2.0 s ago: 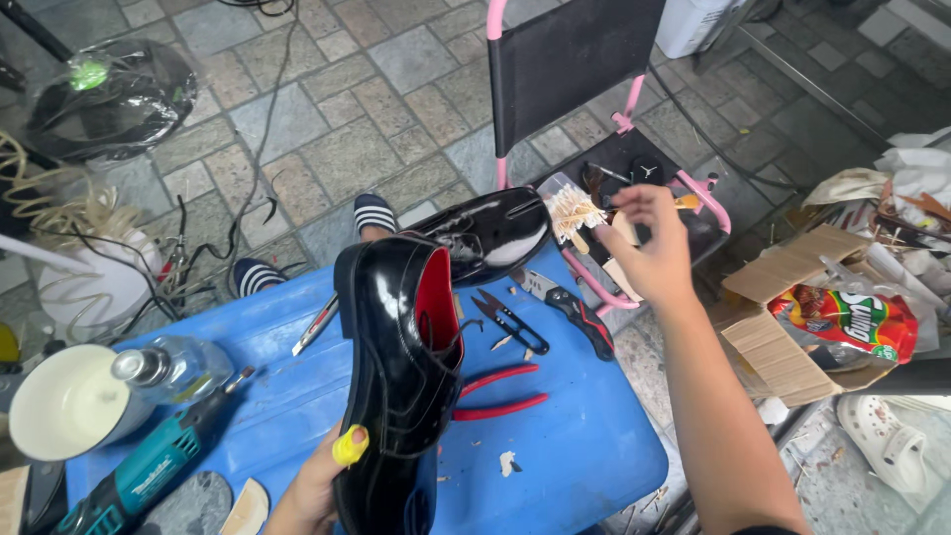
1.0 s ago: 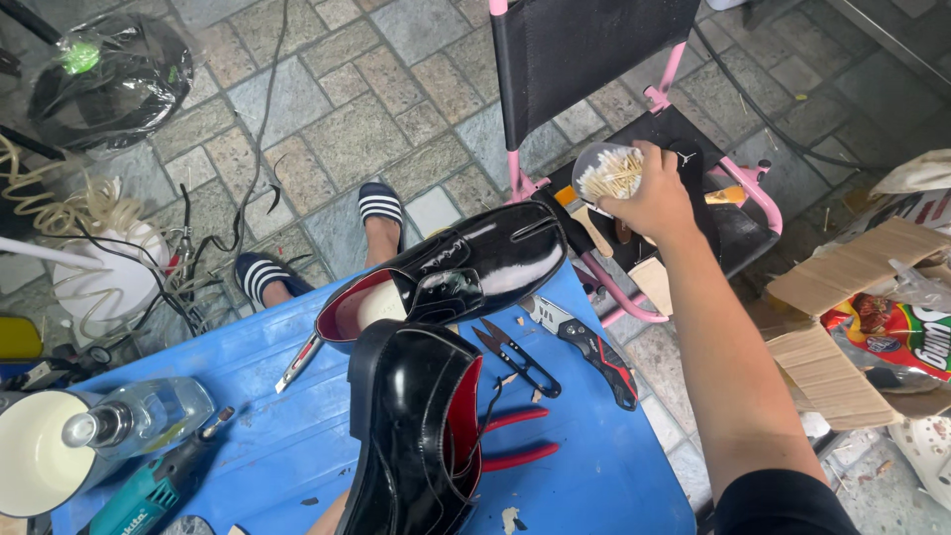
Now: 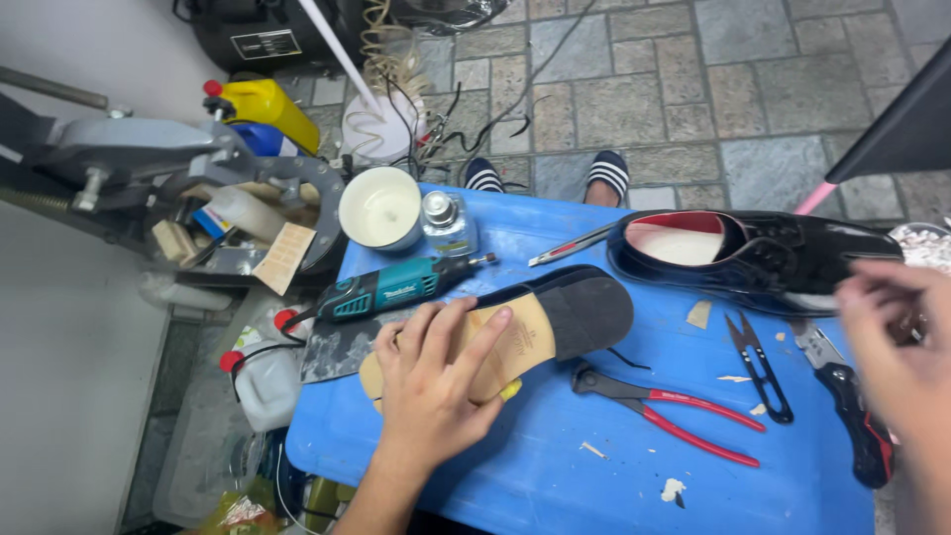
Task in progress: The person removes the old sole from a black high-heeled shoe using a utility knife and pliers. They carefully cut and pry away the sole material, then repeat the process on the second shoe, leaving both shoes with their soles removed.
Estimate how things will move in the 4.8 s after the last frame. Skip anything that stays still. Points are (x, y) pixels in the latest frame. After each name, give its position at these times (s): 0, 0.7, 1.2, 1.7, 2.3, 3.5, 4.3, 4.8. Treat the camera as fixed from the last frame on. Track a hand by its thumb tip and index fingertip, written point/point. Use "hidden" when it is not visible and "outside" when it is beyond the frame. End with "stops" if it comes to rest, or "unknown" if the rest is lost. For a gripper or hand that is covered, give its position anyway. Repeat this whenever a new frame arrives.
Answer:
black patent shoe with tan sole: (502, 339) (524, 379) (540, 385) (530, 397) (509, 410) (536, 400) (515, 409) (519, 409)
black and red folding utility knife: (844, 398) (844, 398) (844, 398) (844, 398) (844, 398) (843, 345) (715, 332) (640, 358)
slim grey and red snap-off knife: (574, 245) (574, 245) (574, 245) (574, 245) (574, 245) (574, 245) (574, 245) (548, 236)
left hand: (510, 393)/(507, 309) (506, 421)/(495, 346) (501, 413)/(497, 356) (522, 249)/(585, 275) (474, 268)/(534, 270) (534, 311)/(528, 299) (440, 282)/(517, 297) (460, 277)/(510, 288)
right hand: (848, 329)/(882, 284) (593, 339)/(606, 267) (598, 326)/(603, 260) (597, 326)/(601, 263) (618, 362)/(625, 331) (825, 354)/(846, 312) (740, 347)/(722, 318) (584, 256)/(565, 232)

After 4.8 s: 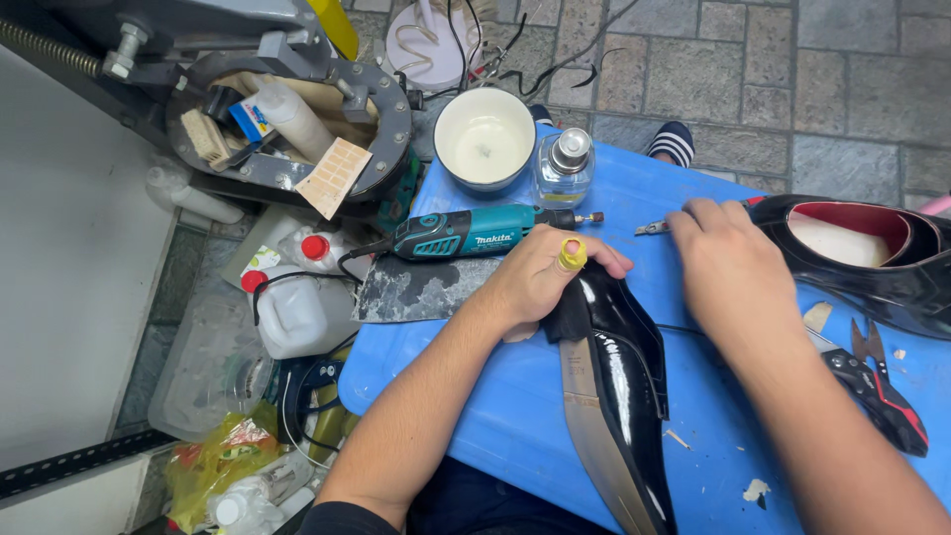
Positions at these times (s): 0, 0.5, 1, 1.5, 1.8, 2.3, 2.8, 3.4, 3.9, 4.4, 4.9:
black patent shoe with tan sole: (617, 394) (608, 389) (615, 390) (615, 399) (614, 397) (612, 396) (609, 400) (617, 401) (600, 410) (632, 366) (602, 295)
slim grey and red snap-off knife: (658, 226) (655, 178) (726, 292) (718, 352) (695, 380) (686, 377) (677, 394) (728, 366) (748, 451) (804, 379) (751, 327)
left hand: (595, 245)/(618, 270) (571, 242)/(629, 278) (570, 240)/(635, 276) (578, 252)/(650, 283) (578, 255)/(650, 282) (582, 254)/(648, 282) (606, 247)/(649, 283) (619, 254)/(645, 282) (562, 245)/(547, 281) (521, 342)/(538, 265) (471, 274)/(497, 232)
right hand: (695, 255)/(679, 225) (664, 194)/(673, 181) (751, 255)/(748, 244) (670, 321)/(654, 310) (641, 338)/(637, 318) (634, 339)/(627, 318) (615, 345)/(630, 330) (659, 328)/(659, 309) (676, 430)/(693, 403) (710, 362)/(734, 341) (685, 270)/(685, 268)

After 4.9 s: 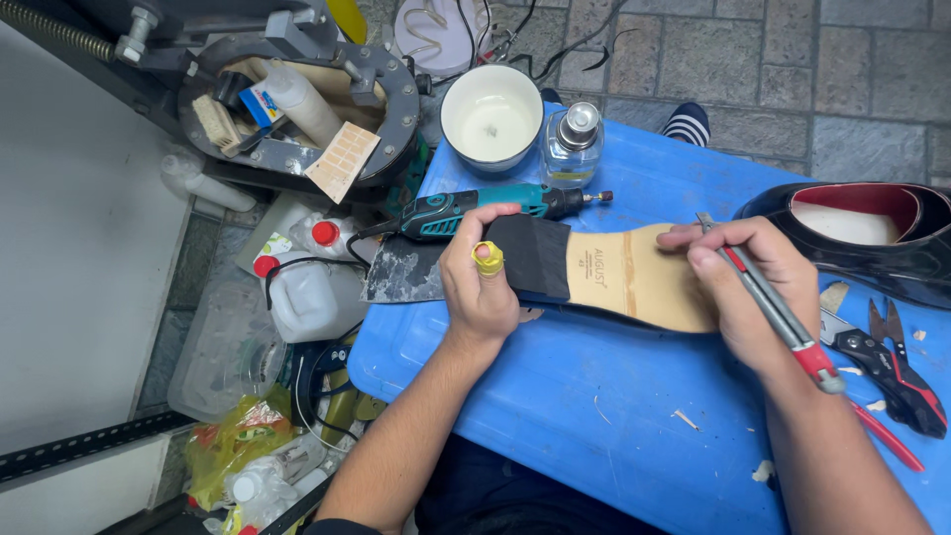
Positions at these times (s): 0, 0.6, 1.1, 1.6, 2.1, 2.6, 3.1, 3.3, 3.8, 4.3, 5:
black patent shoe with tan sole: (617, 275) (615, 284) (621, 293) (623, 294) (614, 296) (615, 299) (619, 295) (618, 295) (620, 296) (618, 296) (615, 287)
slim grey and red snap-off knife: (770, 305) (626, 340) (599, 335) (578, 356) (580, 378) (593, 403) (600, 385) (589, 374) (590, 397) (596, 407) (631, 437)
left hand: (485, 249)/(510, 212) (503, 277)/(520, 243) (518, 295)/(522, 243) (544, 295)/(523, 249) (529, 289)/(520, 243) (513, 288)/(520, 242) (508, 285)/(520, 240) (509, 285)/(523, 241) (519, 277)/(525, 241) (521, 274)/(526, 240) (513, 267)/(522, 235)
right hand: (701, 251)/(702, 249) (577, 288)/(587, 267) (555, 286)/(572, 276) (545, 296)/(554, 292) (549, 323)/(559, 327) (558, 349)/(568, 352) (566, 326)/(581, 325) (554, 318)/(567, 316) (558, 341)/(570, 344) (561, 347)/(575, 353) (584, 373)/(595, 374)

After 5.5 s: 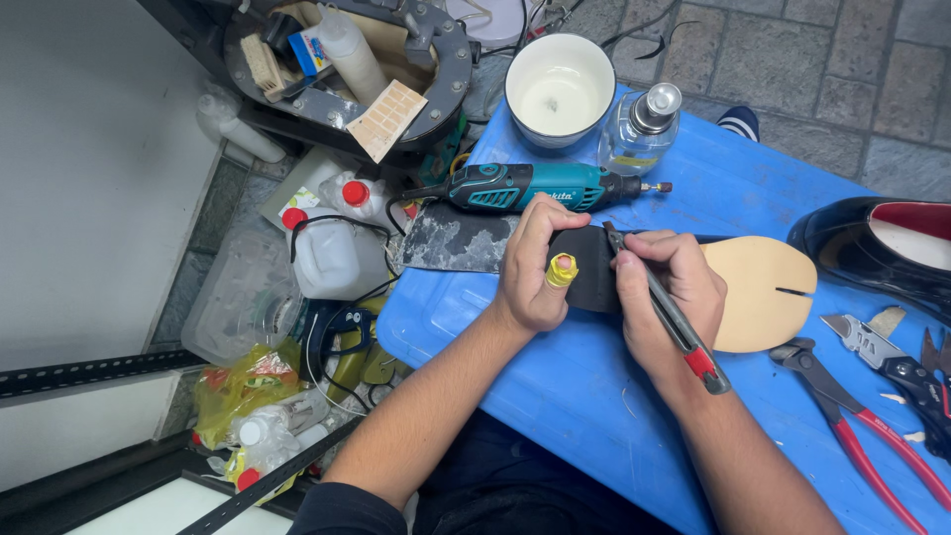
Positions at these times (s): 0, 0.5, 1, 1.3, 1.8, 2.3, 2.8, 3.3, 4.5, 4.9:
slim grey and red snap-off knife: (669, 312) (652, 315) (642, 328) (641, 346) (644, 386) (640, 400) (628, 447) (700, 324) (647, 389) (633, 405)
left hand: (573, 260)/(582, 218) (578, 262)/(581, 218) (591, 279)/(581, 224) (593, 277)/(583, 223) (596, 266)/(583, 220) (594, 264)/(583, 222) (585, 254)/(580, 214) (578, 271)/(578, 221) (596, 259)/(581, 226) (590, 261)/(578, 227)
right hand: (626, 253)/(634, 249) (614, 257)/(626, 252) (608, 270)/(624, 270) (608, 285)/(624, 287) (609, 323)/(625, 328) (606, 335)/(624, 341) (587, 377)/(601, 386) (648, 268)/(647, 261) (609, 323)/(620, 319) (603, 338)/(613, 336)

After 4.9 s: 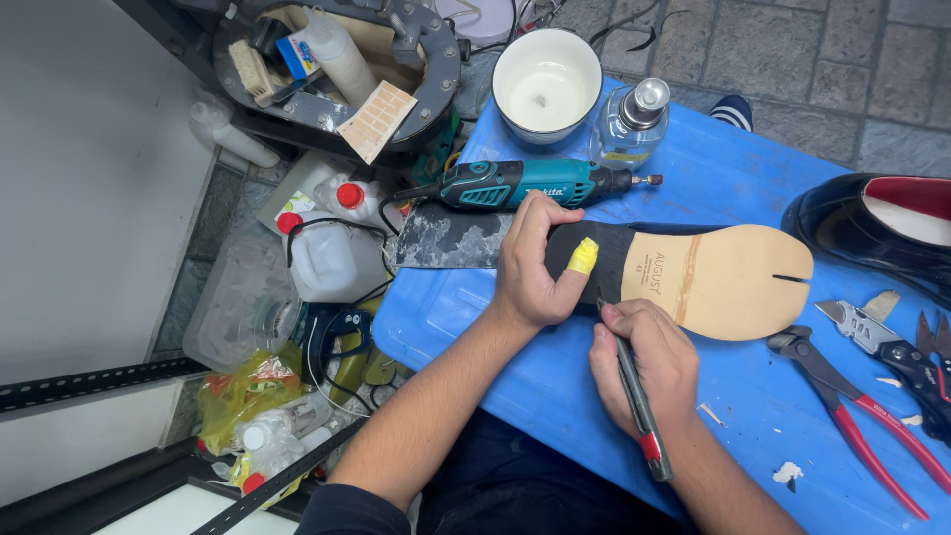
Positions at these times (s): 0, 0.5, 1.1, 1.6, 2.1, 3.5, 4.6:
slim grey and red snap-off knife: (633, 391) (623, 383) (601, 368) (607, 344) (600, 339) (596, 310) (598, 311)
left hand: (585, 249)/(571, 216) (595, 231)/(575, 204) (591, 235)/(576, 205) (587, 228)/(573, 203) (587, 228)/(573, 203) (593, 234)/(574, 207) (598, 237)/(573, 208)
right hand: (601, 326)/(611, 324) (595, 324)/(608, 314) (599, 354)/(587, 319) (591, 342)/(607, 312) (585, 338)/(601, 313) (582, 328)/(600, 341) (584, 326)/(602, 335)

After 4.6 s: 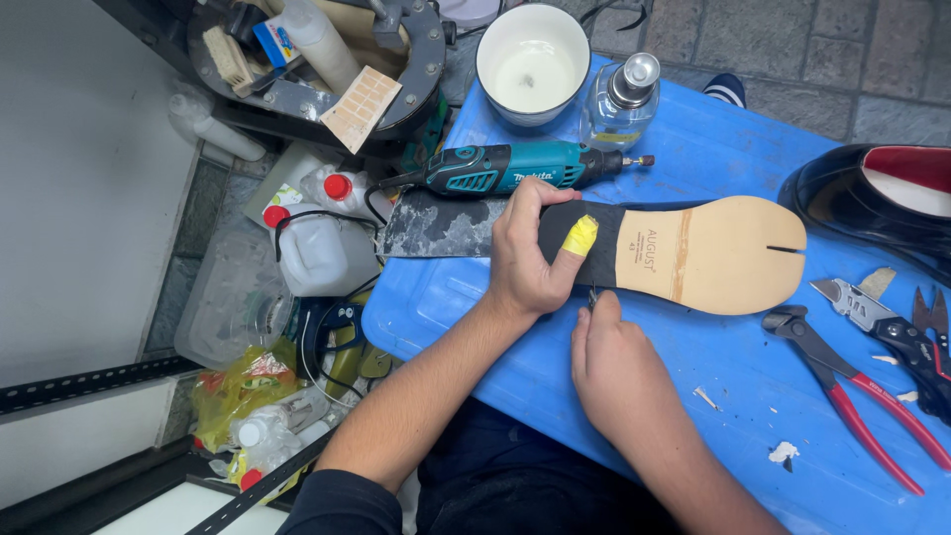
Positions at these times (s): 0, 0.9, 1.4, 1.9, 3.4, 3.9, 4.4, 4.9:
black patent shoe with tan sole: (667, 253) (666, 244) (665, 255) (675, 269) (723, 374) (705, 358) (704, 357) (700, 365)
slim grey and red snap-off knife: (593, 300) (625, 345) (801, 300) (943, 270) (861, 382) (764, 337) (765, 340) (763, 349)
left hand: (590, 224)/(565, 196) (574, 216)/(563, 186) (584, 227)/(561, 214) (545, 195)/(552, 204) (675, 243)/(696, 227) (636, 197)/(680, 214) (649, 193)/(684, 214) (673, 196)/(688, 213)
right hand: (579, 316)/(598, 324) (616, 347)/(598, 353) (795, 278)/(827, 255) (914, 305)/(927, 235) (788, 336)/(808, 298) (680, 299)/(689, 283) (681, 298)/(690, 280) (684, 305)/(698, 296)

